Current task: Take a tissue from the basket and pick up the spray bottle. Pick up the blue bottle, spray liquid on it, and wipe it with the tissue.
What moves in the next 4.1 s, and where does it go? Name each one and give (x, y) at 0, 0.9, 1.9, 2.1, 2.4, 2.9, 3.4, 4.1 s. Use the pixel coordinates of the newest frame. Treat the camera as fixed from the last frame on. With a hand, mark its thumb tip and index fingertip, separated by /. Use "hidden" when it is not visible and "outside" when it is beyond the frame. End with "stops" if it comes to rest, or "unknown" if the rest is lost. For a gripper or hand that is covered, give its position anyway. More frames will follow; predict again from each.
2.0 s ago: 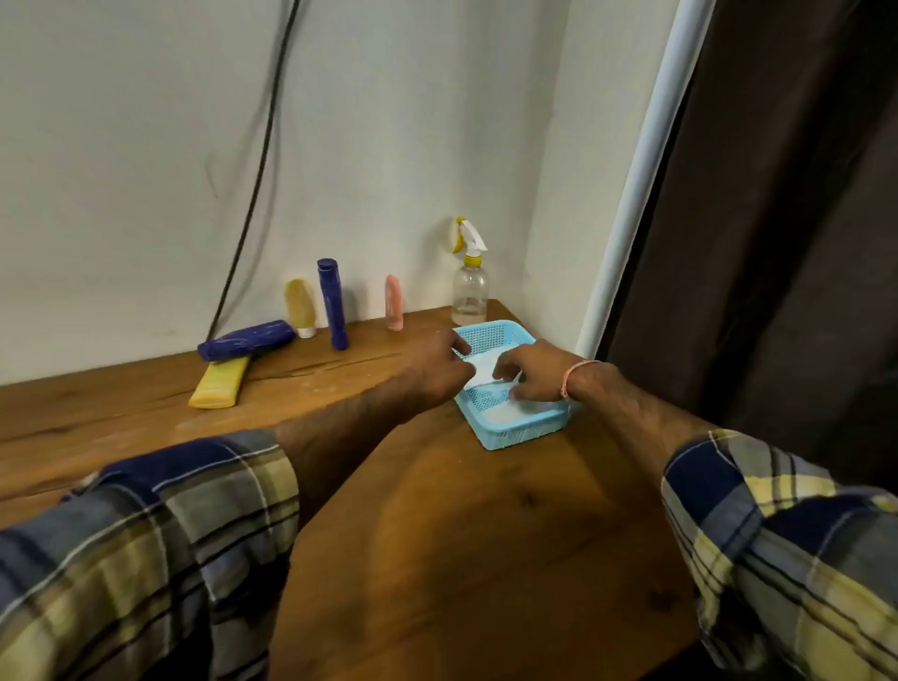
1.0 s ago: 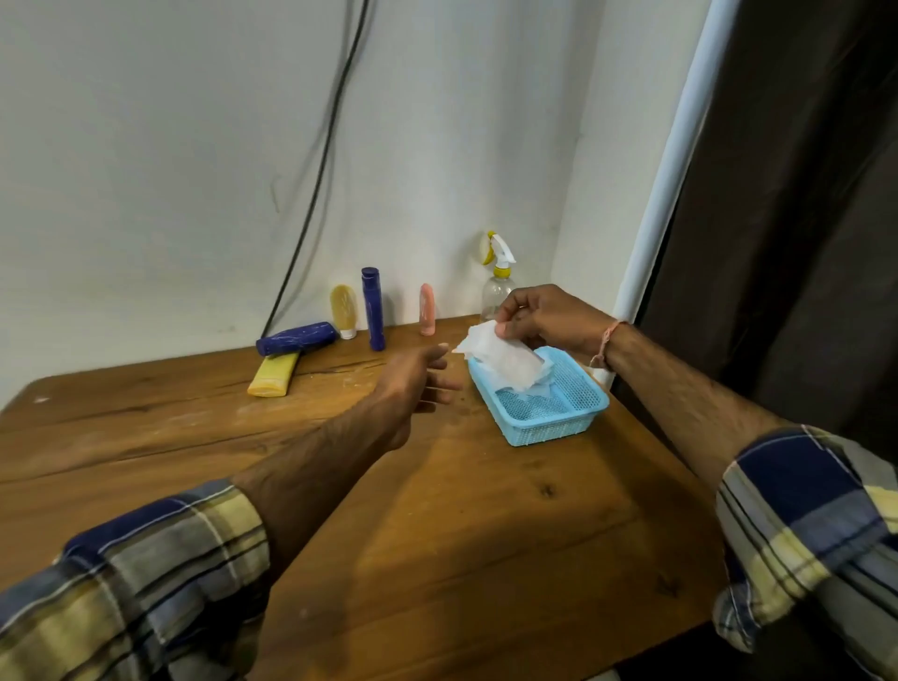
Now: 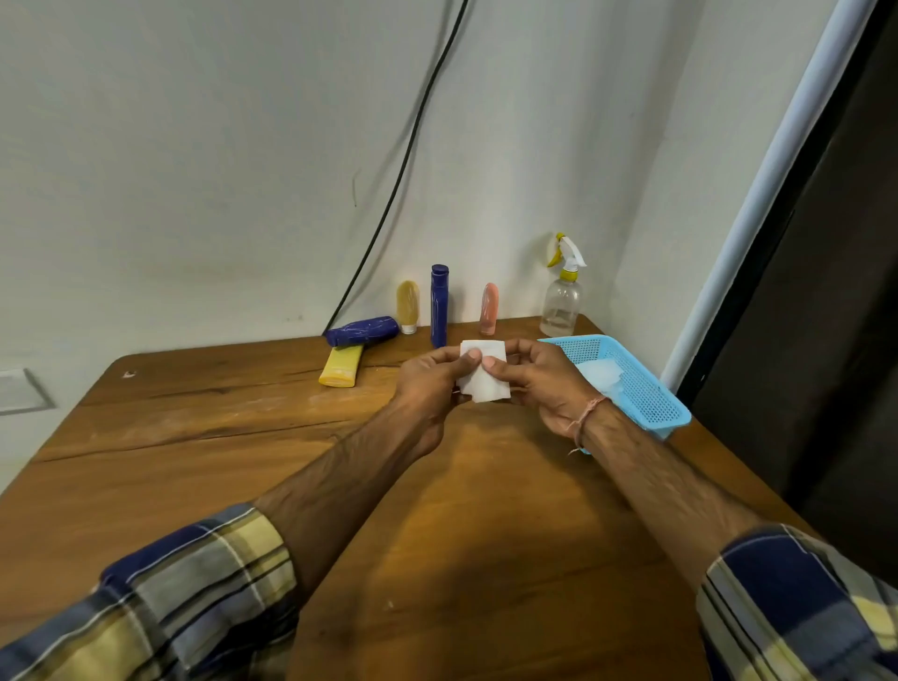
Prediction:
white tissue: (484, 371) (479, 331) (426, 461) (426, 545) (428, 573) (418, 562) stops
clear spray bottle with yellow and white trigger: (563, 293) (561, 296) (502, 355) (502, 412) (495, 437) stops
left hand: (476, 355)/(477, 353) (462, 361)/(472, 353) (429, 427)/(414, 412) (435, 478)/(424, 467) (435, 490)/(434, 483) (434, 488)/(420, 479) (361, 381)/(348, 373) (351, 338)/(335, 331)
right hand: (485, 363)/(486, 353) (554, 278)/(583, 276) (498, 320)/(513, 314) (490, 378)/(510, 364) (482, 412)/(505, 395) (483, 443)/(526, 411) (375, 449)/(388, 421) (370, 360)/(380, 347)

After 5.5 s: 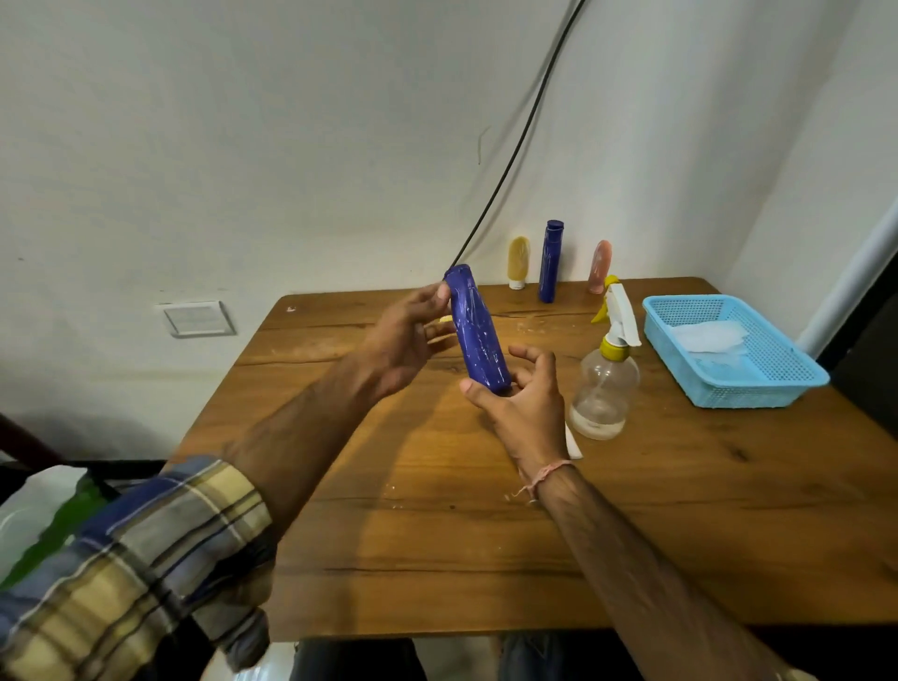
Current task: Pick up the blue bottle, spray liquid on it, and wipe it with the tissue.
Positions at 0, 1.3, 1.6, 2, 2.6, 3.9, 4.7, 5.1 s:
clear spray bottle with yellow and white trigger: (608, 375) (602, 371) (586, 393) (550, 412) (551, 394) (546, 385) (558, 385) (568, 392)
blue plastic bottle: (477, 331) (492, 332) (491, 309) (493, 298) (499, 304) (501, 314) stops
left hand: (451, 297)/(463, 301) (478, 342)/(510, 347) (478, 322)/(517, 326) (479, 313)/(518, 320) (484, 323)/(518, 327) (512, 352)/(487, 320) (515, 351)/(491, 325) (514, 344)/(490, 322)
right hand: (462, 386)/(514, 348) (563, 339)/(574, 310) (528, 345)/(533, 335) (501, 345)/(506, 361) (504, 329)/(510, 342) (488, 336)/(492, 341) (490, 342)/(506, 342) (495, 357)/(507, 361)

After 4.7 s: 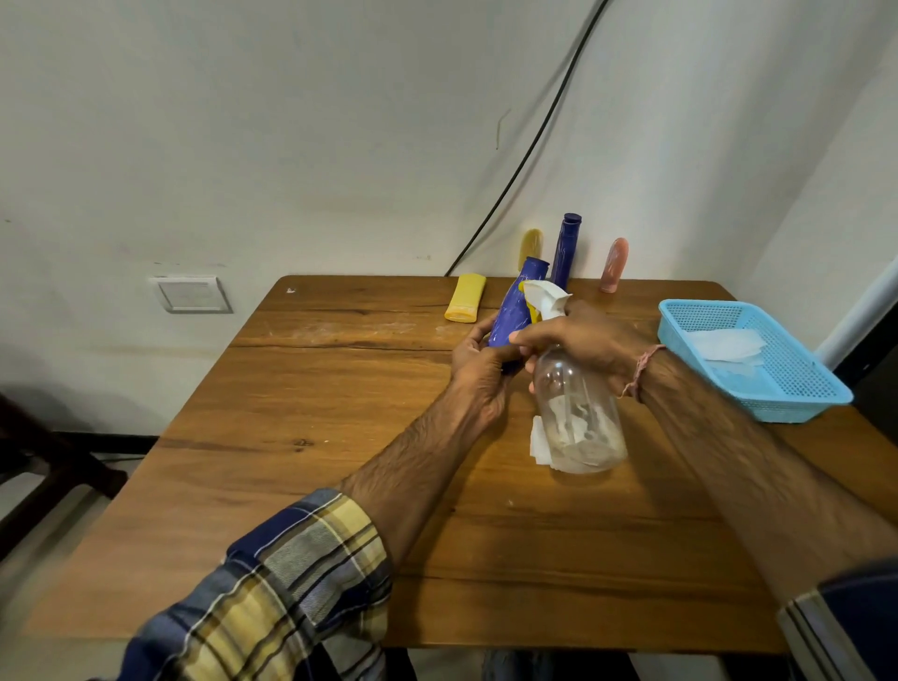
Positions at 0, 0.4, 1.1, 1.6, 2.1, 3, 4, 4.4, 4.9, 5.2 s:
white tissue: (553, 435) (553, 435) (553, 435) (553, 435) (553, 435) (519, 340) (500, 362) (512, 345) (477, 357) (488, 328)
clear spray bottle with yellow and white trigger: (571, 388) (581, 396) (600, 349) (620, 350) (613, 344) stops
blue plastic bottle: (515, 312) (512, 311) (509, 323) (513, 324) (510, 347) (481, 322) (487, 319) (491, 321) (489, 320) (488, 327)
left hand: (526, 349)/(501, 320) (525, 341)/(501, 317) (520, 346)/(495, 327) (509, 348)/(507, 341) (491, 349)/(513, 359) (465, 325)/(493, 330) stops
right hand: (504, 339)/(519, 340) (508, 355)/(519, 359) (547, 295)/(557, 302) (604, 305)/(626, 300) (615, 374)/(655, 358) (523, 342)/(529, 331) (495, 365)/(493, 351) (507, 349)/(508, 331) (486, 361)/(480, 344) (504, 335)/(493, 312)

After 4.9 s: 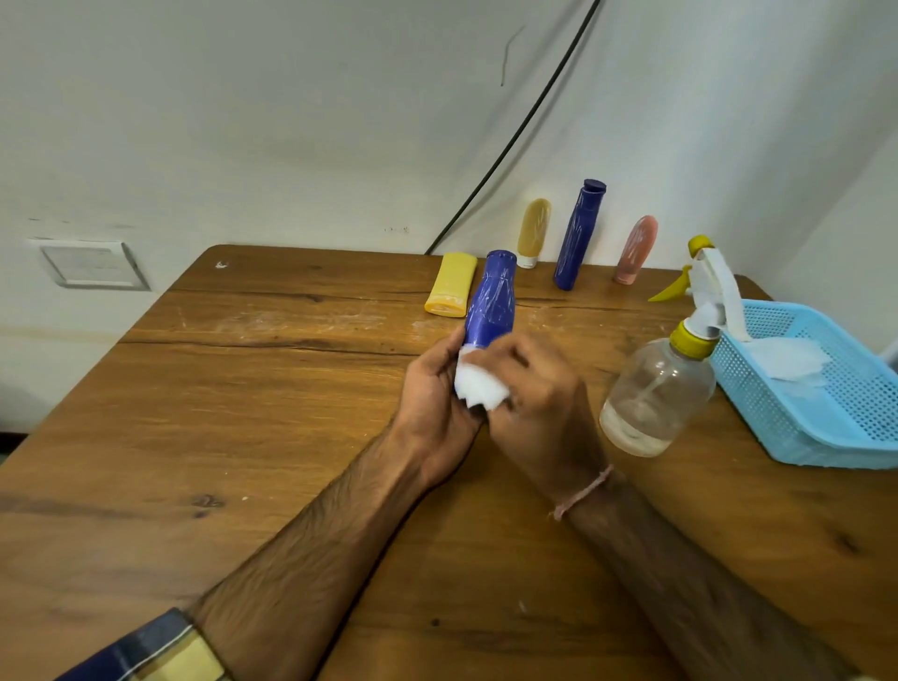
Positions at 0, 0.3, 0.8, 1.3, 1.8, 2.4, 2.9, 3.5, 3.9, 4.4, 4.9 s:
white tissue: (478, 383) (499, 339) (484, 363) (499, 328) (514, 289) (479, 323) (475, 370) (507, 294) (512, 307) (527, 280) (510, 327)
left hand: (463, 332)/(502, 332) (462, 333)/(497, 329) (450, 326)/(490, 324) (452, 327)/(492, 325) (451, 327)/(490, 323) (454, 326)/(489, 325) (457, 332)/(496, 329) (459, 344)/(489, 322) (482, 354)/(483, 305) (502, 365)/(487, 307) (464, 339)/(482, 306)
right hand: (487, 381)/(477, 355) (512, 344)/(497, 310) (502, 377)/(480, 339) (515, 344)/(496, 302) (516, 300)/(501, 264) (489, 345)/(477, 308) (488, 388)/(473, 348) (521, 303)/(499, 270) (526, 318)/(510, 284) (541, 288)/(518, 260) (522, 342)/(505, 303)

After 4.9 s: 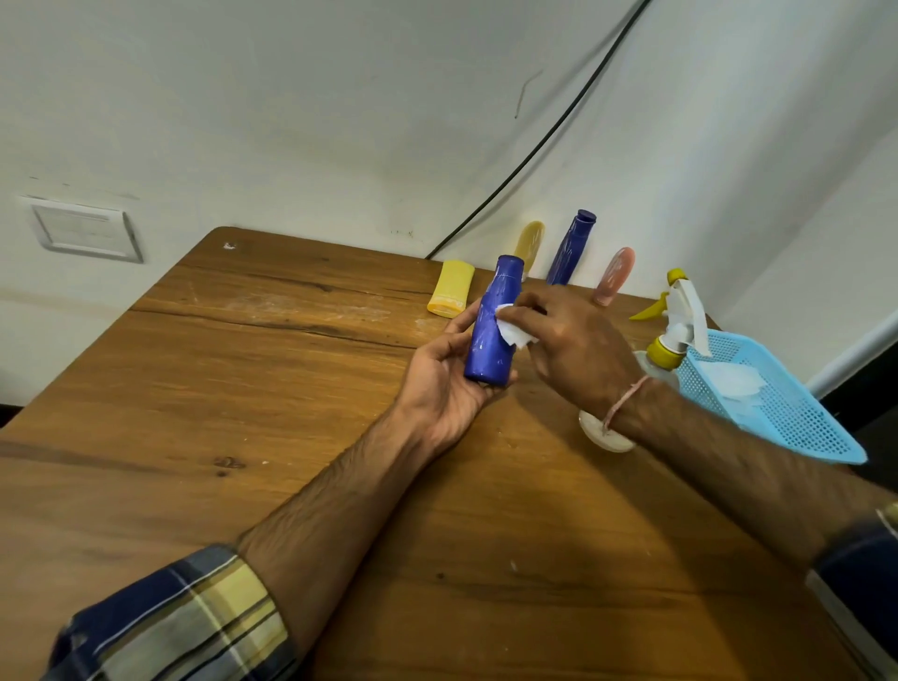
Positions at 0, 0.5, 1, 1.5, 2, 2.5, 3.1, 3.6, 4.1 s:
white tissue: (512, 330) (505, 348) (485, 383) (481, 367) (495, 338) (487, 362) (484, 320) (500, 279) (487, 307)
blue plastic bottle: (494, 322) (491, 317) (492, 309) (481, 300) (467, 313) (472, 310) (480, 320) stops
left hand: (470, 337)/(486, 310) (472, 344)/(482, 313) (470, 346)/(483, 322) (467, 341)/(478, 318) (481, 344)/(480, 311) (470, 338)/(484, 313) (467, 323)/(498, 321) (467, 324)/(493, 327) (459, 312)/(496, 320)
right hand: (521, 344)/(509, 309) (508, 369)/(500, 338) (493, 398)/(479, 369) (494, 367)/(479, 342) (503, 345)/(490, 319) (494, 374)/(478, 349) (491, 324)/(485, 296) (501, 292)/(498, 259) (488, 337)/(483, 298)

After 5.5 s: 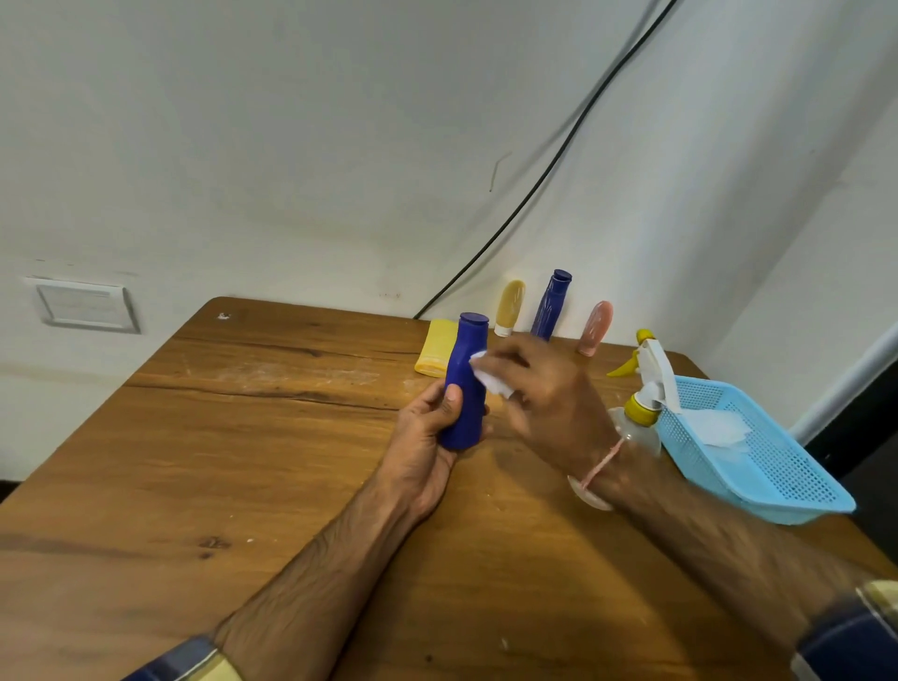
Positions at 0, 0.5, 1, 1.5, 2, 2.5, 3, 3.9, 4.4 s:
white tissue: (491, 378) (494, 348) (524, 338) (474, 385) (454, 458) (464, 443) (483, 448) (583, 541) (534, 503)
blue plastic bottle: (466, 383) (467, 383) (467, 391) (462, 380) (451, 377) (451, 378) (457, 380) (491, 432) (427, 341)
left hand: (464, 396)/(470, 377) (480, 412)/(458, 368) (449, 384)/(459, 385) (450, 374)/(476, 376) (430, 375)/(471, 381) (427, 377)/(469, 381) (441, 378)/(468, 383) (497, 461)/(489, 414) (434, 368)/(413, 331)
right hand: (509, 375)/(491, 343) (501, 354)/(482, 326) (526, 342)/(515, 317) (487, 397)/(469, 366) (465, 463)/(451, 436) (482, 451)/(461, 429) (500, 451)/(477, 421) (580, 531)/(574, 506) (525, 493)/(523, 481)

